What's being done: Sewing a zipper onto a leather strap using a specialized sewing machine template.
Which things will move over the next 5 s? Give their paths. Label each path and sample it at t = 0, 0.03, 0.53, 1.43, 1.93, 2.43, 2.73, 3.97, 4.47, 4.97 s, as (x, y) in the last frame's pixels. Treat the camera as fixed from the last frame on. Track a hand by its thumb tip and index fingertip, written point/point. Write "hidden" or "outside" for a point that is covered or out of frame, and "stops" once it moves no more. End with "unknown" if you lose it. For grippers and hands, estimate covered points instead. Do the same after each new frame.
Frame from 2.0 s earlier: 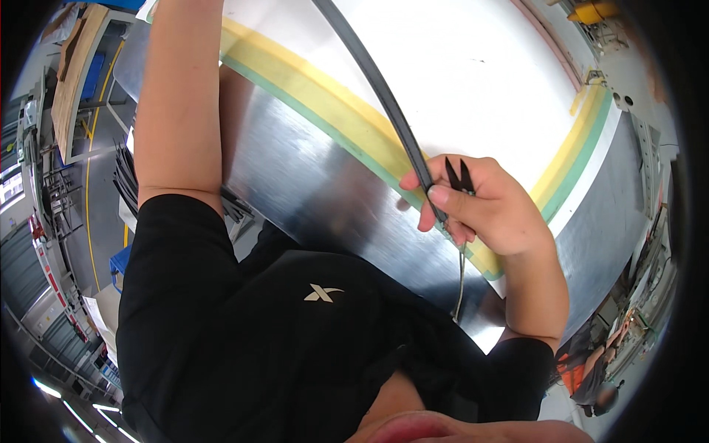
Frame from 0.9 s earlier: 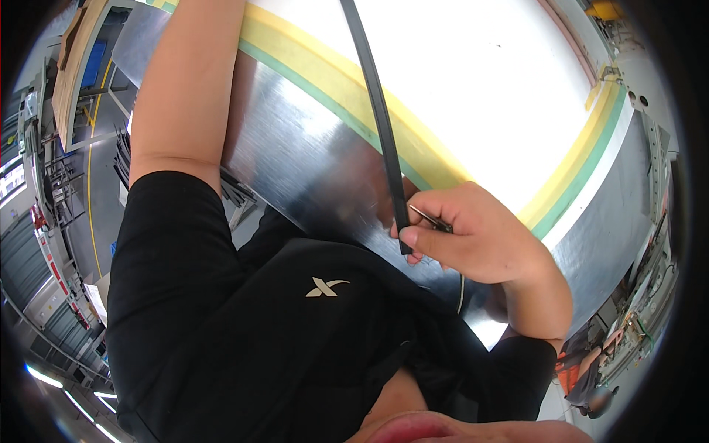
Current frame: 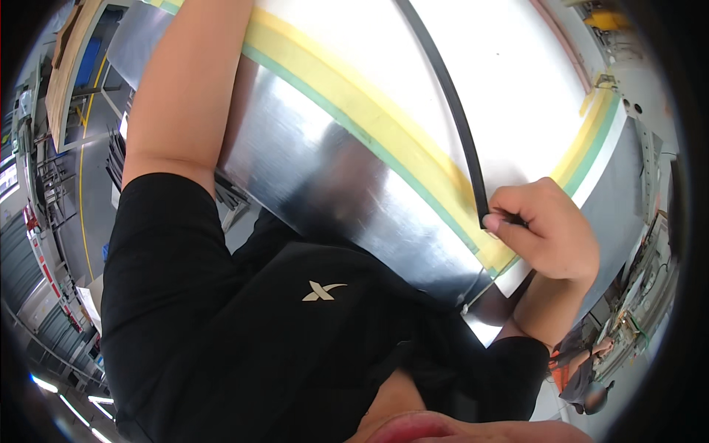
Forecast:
black leather strap: (432, 55) (435, 52) (422, 52) (444, 42) (441, 36) (439, 38) (431, 64) (512, 141) stops
thread snips on a cord: (514, 219) (518, 218) (551, 219) (516, 242) (511, 243) (509, 242) (478, 277) (491, 263) stops
left hand: outside outside outside outside outside outside outside (424, 148)/(439, 88) (422, 149)/(438, 92) (421, 149)/(426, 103)
right hand: (488, 224)/(500, 227) (498, 221)/(509, 224) (525, 214)/(526, 196) (512, 236)/(511, 197) (512, 235)/(511, 195) (511, 236)/(509, 196) (488, 263)/(474, 231) (482, 239)/(496, 242) stops

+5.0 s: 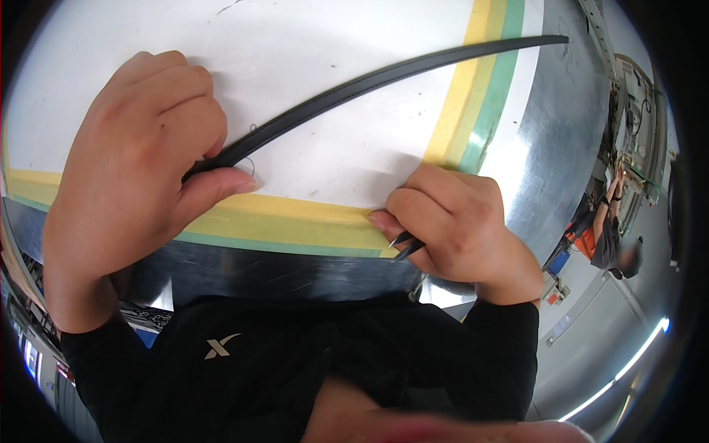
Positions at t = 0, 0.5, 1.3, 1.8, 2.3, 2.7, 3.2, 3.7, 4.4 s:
black leather strap: (349, 90) (339, 94) (322, 103) (359, 75) (336, 63) (337, 67) (338, 82) (388, 59) (586, 255)
thread snips on a cord: (409, 244) (407, 243) (422, 236) (385, 243) (366, 242) (361, 244) (377, 249) (395, 228) (569, 303)
right hand: (386, 217)/(404, 216) (384, 216)/(401, 214) (391, 211)/(409, 209) (376, 215)/(398, 216) (368, 219)/(383, 216) (365, 217)/(379, 218) (366, 220)/(388, 224) (372, 207)/(389, 209) (579, 300)/(598, 259)

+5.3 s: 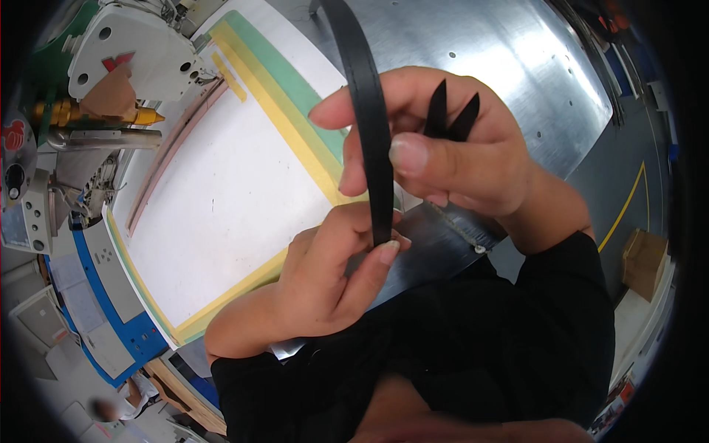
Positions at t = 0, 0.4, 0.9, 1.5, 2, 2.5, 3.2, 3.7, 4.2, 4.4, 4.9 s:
black leather strap: (367, 94) (358, 99) (379, 120) (395, 121) (395, 125) (395, 125) (342, 97) (336, 87) (348, 82) stops
thread snips on a cord: (445, 128) (433, 135) (431, 88) (464, 73) (469, 75) (468, 75) (490, 70) (487, 66) (483, 72) stops
left hand: (380, 249)/(385, 215) (392, 252)/(391, 213) (381, 242)/(398, 222) (376, 246)/(406, 227) unknown
right hand: (398, 152)/(319, 115) (389, 160)/(311, 122) (372, 89)/(367, 107) (399, 42)/(400, 64) (396, 43)/(399, 71) (399, 49)/(400, 73) (470, 2)/(468, 26) (473, 18)/(475, 36) (469, 22)/(465, 34) (471, 21)/(466, 33) (459, 17)/(450, 56)

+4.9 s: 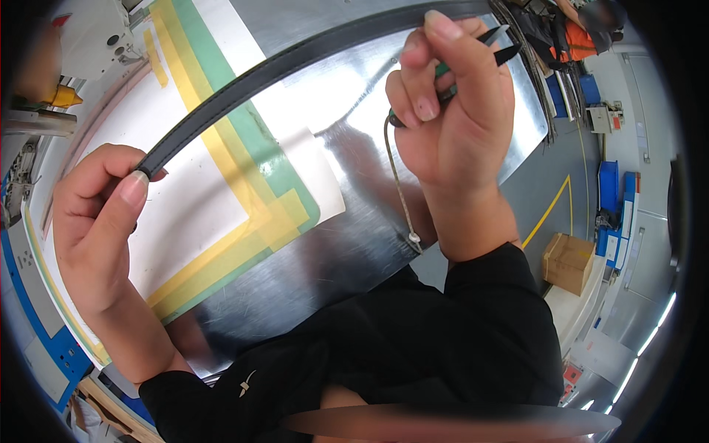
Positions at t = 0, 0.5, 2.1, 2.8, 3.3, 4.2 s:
black leather strap: (282, 64) (283, 63) (276, 65) (280, 52) (294, 58) (309, 60)
left hand: (134, 181)/(146, 176) (142, 179)/(146, 169) (141, 184)/(148, 174) (159, 180)/(146, 160) (170, 179)/(161, 156) (159, 169)/(185, 186)
right hand: (435, 18)/(414, 55) (436, 22)/(419, 58) (435, 14)/(420, 54) (470, 16)/outside (461, 30)/(457, 2) (456, 22)/outside

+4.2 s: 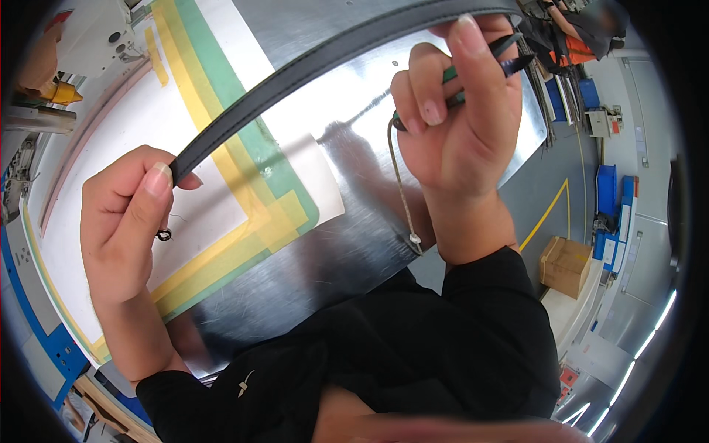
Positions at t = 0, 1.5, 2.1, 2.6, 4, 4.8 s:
black leather strap: (316, 62) (306, 67) (308, 66) (312, 66) (185, 173) (128, 439)
thread snips on a cord: (455, 86) (458, 85) (459, 86) (461, 86) (466, 51) (218, 94)
left hand: (160, 170)/(186, 187) (157, 177)/(180, 191) (160, 176)/(181, 190) (163, 184)/(182, 191) (136, 255)/(125, 256) unknown
right hand: (462, 29)/outside (463, 30)/outside (467, 37)/outside (464, 28)/outside (483, 6)/outside (161, 73)/(153, 84)

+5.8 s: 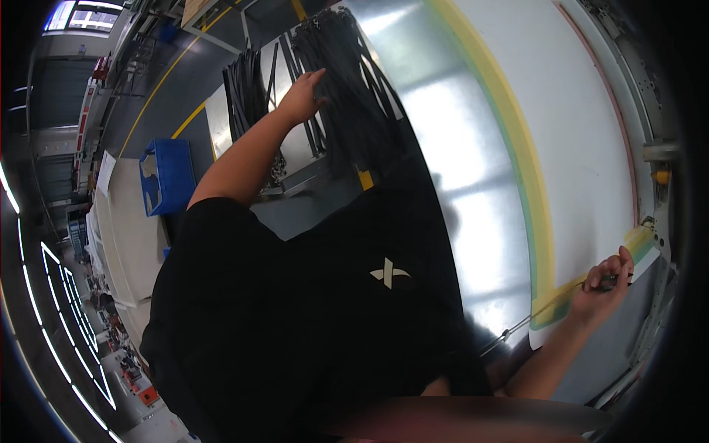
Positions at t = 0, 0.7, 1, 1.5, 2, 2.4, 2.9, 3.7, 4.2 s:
thread snips on a cord: (608, 282) (611, 284) (612, 283) (611, 284) (610, 276) (606, 286) (546, 264) (581, 340) (550, 354)
black leather strap: (273, 78) (273, 78) (279, 82) (281, 82) (221, 79) outside (549, 64) (653, 200) (583, 293)
left hand: (324, 96)/(323, 71) (277, 131)/(265, 129) (280, 124)/(267, 121) (267, 124)/(259, 124) (221, 92)/(217, 103) outside (561, 89)/(565, 100) (574, 221)/(570, 216) (565, 232)/(569, 228)
right hand: (625, 267)/(621, 248) (629, 269)/(622, 250) (629, 270)/(622, 250) (626, 271)/(620, 250) (624, 261)/(618, 244) (616, 264)/(619, 249) (524, 256)/(550, 214) (580, 312)/(608, 294) (551, 355)/(562, 343)

